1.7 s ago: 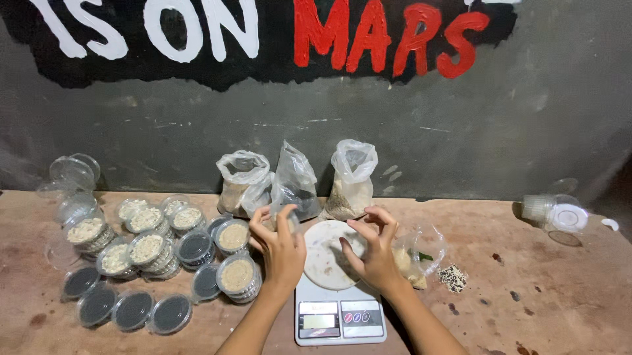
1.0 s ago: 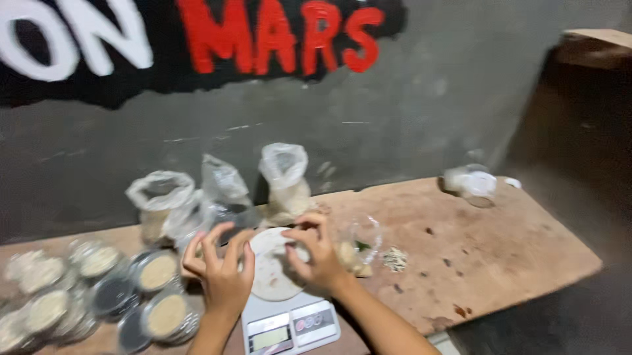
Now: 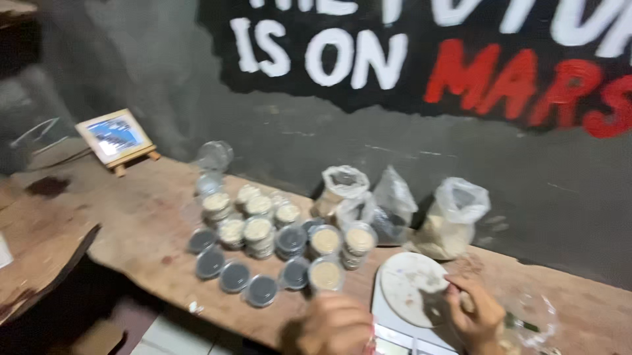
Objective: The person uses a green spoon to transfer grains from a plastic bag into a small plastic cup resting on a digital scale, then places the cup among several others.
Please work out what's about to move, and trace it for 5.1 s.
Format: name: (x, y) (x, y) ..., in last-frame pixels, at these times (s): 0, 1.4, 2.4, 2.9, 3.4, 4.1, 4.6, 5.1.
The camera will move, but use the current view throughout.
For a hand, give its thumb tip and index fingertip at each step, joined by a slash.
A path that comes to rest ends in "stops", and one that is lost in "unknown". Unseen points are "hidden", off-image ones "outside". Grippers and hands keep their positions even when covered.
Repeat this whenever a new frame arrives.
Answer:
clear plastic cup with hinged lid: (208, 184) (209, 177) (307, 182) (450, 285) (449, 274) (449, 270) (445, 272) (442, 273)
empty clear plastic cup: (208, 189) (214, 184) (333, 194) (471, 298) (478, 288) (473, 286) stops
left hand: (373, 346)/(374, 332) (201, 176)/(203, 182) (317, 193)/(329, 178) (471, 296)/(457, 269) (466, 299)/(456, 256) (454, 294)/(436, 255) (450, 300)/(430, 260) (445, 303)/(424, 263)
right hand: (455, 286)/(448, 279) (460, 287)/(450, 277) (456, 287)/(450, 282) (459, 311)/(478, 274) (458, 293)/(477, 264) (470, 298)/(478, 269) (484, 304)/(478, 271) (486, 303)/(476, 272)

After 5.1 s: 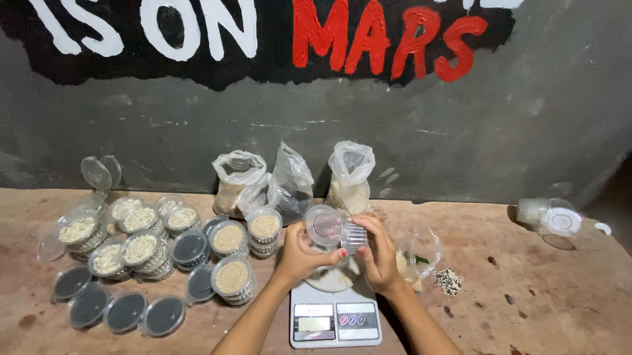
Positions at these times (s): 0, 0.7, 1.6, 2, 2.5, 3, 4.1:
clear plastic cup with hinged lid: (331, 230) (331, 229) (318, 236) (318, 234) (321, 236) (330, 249) (375, 287)
empty clear plastic cup: (354, 236) (361, 233) (431, 208) (420, 212) (410, 223) stops
green spoon: (421, 259) (421, 259) (421, 259) (421, 259) (421, 259) (421, 259) (425, 274)
left hand: (340, 256)/(320, 224) (350, 253)/(332, 218) (328, 234)/(323, 212) (304, 221)/(319, 212) (306, 216)/(324, 213) (332, 228)/(338, 226) (383, 246)/(391, 237)
right hand: (363, 248)/(354, 221) (362, 243)/(362, 216) (421, 217)/(429, 210) (415, 227)/(435, 200) (455, 231)/(457, 213) (458, 248)/(450, 244) (418, 270)/(415, 273)

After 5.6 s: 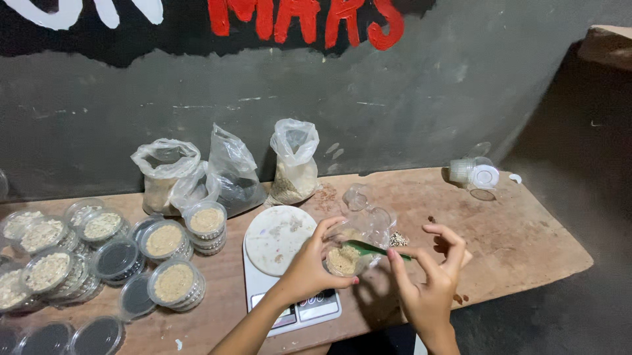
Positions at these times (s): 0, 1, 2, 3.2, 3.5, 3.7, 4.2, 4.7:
clear plastic cup with hinged lid: (343, 260) (321, 237) (330, 243) (338, 252) (339, 252) (333, 247) (321, 235) (321, 236)
green spoon: (373, 248) (354, 240) (388, 244) (364, 241) (358, 248) (379, 229) (361, 244) (363, 230)
left hand: (357, 280)/(346, 221) (340, 243)/(315, 198) (346, 255)/(322, 208) (354, 269)/(336, 213) (354, 268)/(337, 213) (351, 261)/(331, 207) (337, 244)/(310, 201) (339, 247)/(313, 202)
right hand: (392, 250)/(392, 254) (367, 239)/(368, 243) (414, 247)/(414, 253) (382, 250)/(385, 251) (372, 256)/(375, 252) (405, 245)/(405, 241) (382, 245)/(383, 247) (378, 223)/(381, 219)

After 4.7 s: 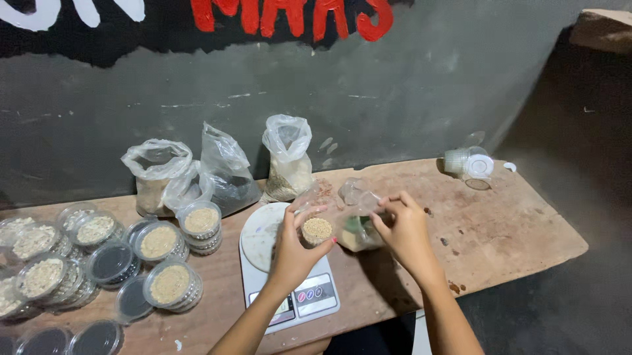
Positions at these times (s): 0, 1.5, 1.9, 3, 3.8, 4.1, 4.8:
clear plastic cup with hinged lid: (317, 232) (326, 239) (333, 247) (314, 227) (313, 226) (318, 233) (336, 242)
green spoon: (359, 224) (390, 236) (364, 241) (366, 231) (373, 238) (392, 237) (361, 238)
left hand: (335, 242)/(307, 197) (343, 252)/(316, 202) (350, 265)/(331, 209) (330, 234)/(302, 192) (330, 233)/(301, 193) (336, 241)/(311, 196) (350, 259)/(329, 202)
right hand: (374, 217)/(377, 213) (412, 239)/(412, 244) (386, 240)/(386, 246) (371, 235)/(379, 235) (386, 237)/(385, 241) (417, 240)/(416, 244) (375, 236)/(375, 243)

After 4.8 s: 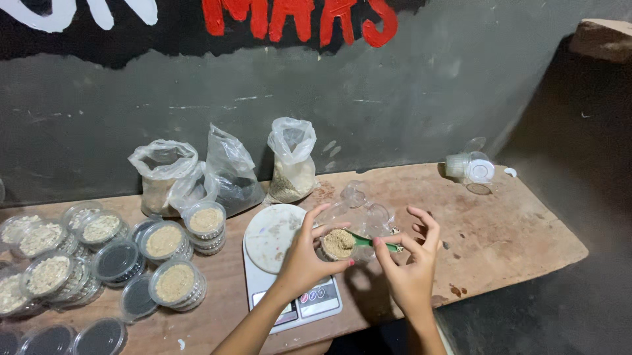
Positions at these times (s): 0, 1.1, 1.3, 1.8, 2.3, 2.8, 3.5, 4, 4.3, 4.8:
clear plastic cup with hinged lid: (338, 245) (315, 227) (315, 228) (316, 227) (316, 228) (326, 235) (338, 247) (336, 246) (330, 238) (315, 227)
green spoon: (363, 241) (355, 238) (349, 236) (366, 239) (353, 244) (389, 245) (361, 243) (360, 232) (392, 234) (347, 240)
left hand: (352, 261)/(332, 205) (334, 235)/(299, 194) (334, 234)/(299, 194) (334, 235)/(299, 194) (333, 235)/(301, 194) (340, 248)/(319, 201) (354, 264)/(336, 213) (352, 264)/(334, 210) (349, 253)/(325, 202) (335, 239)/(299, 194)
right hand: (377, 239)/(377, 246) (363, 236)/(364, 241) (362, 238)/(362, 240) (372, 237)/(371, 241) (366, 245)/(365, 247) (411, 249)/(409, 250) (377, 240)/(378, 248) (381, 241)/(378, 242) (417, 243)/(416, 248) (356, 239)/(358, 238)

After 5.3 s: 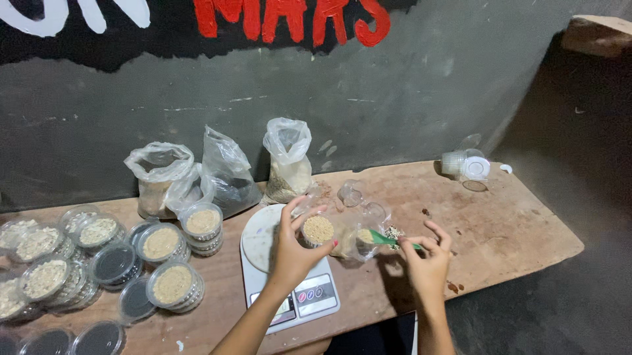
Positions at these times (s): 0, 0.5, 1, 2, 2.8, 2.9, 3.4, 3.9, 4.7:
clear plastic cup with hinged lid: (317, 231) (328, 240) (322, 234) (327, 239) (279, 226) (281, 232) stops
green spoon: (380, 239) (365, 230) (392, 233) (387, 227) (403, 236) stops
left hand: (333, 242)/(306, 198) (343, 255)/(323, 203) (339, 247)/(311, 198) (340, 253)/(319, 203) (292, 240)/(266, 195) (294, 246)/(270, 200) (292, 246)/(261, 199) (288, 246)/(260, 202) (271, 226)/(253, 195)
right hand: (403, 239)/(404, 240) (387, 228)/(389, 235) (413, 236)/(412, 246) (415, 230)/(413, 234) (425, 249)/(423, 254) stops

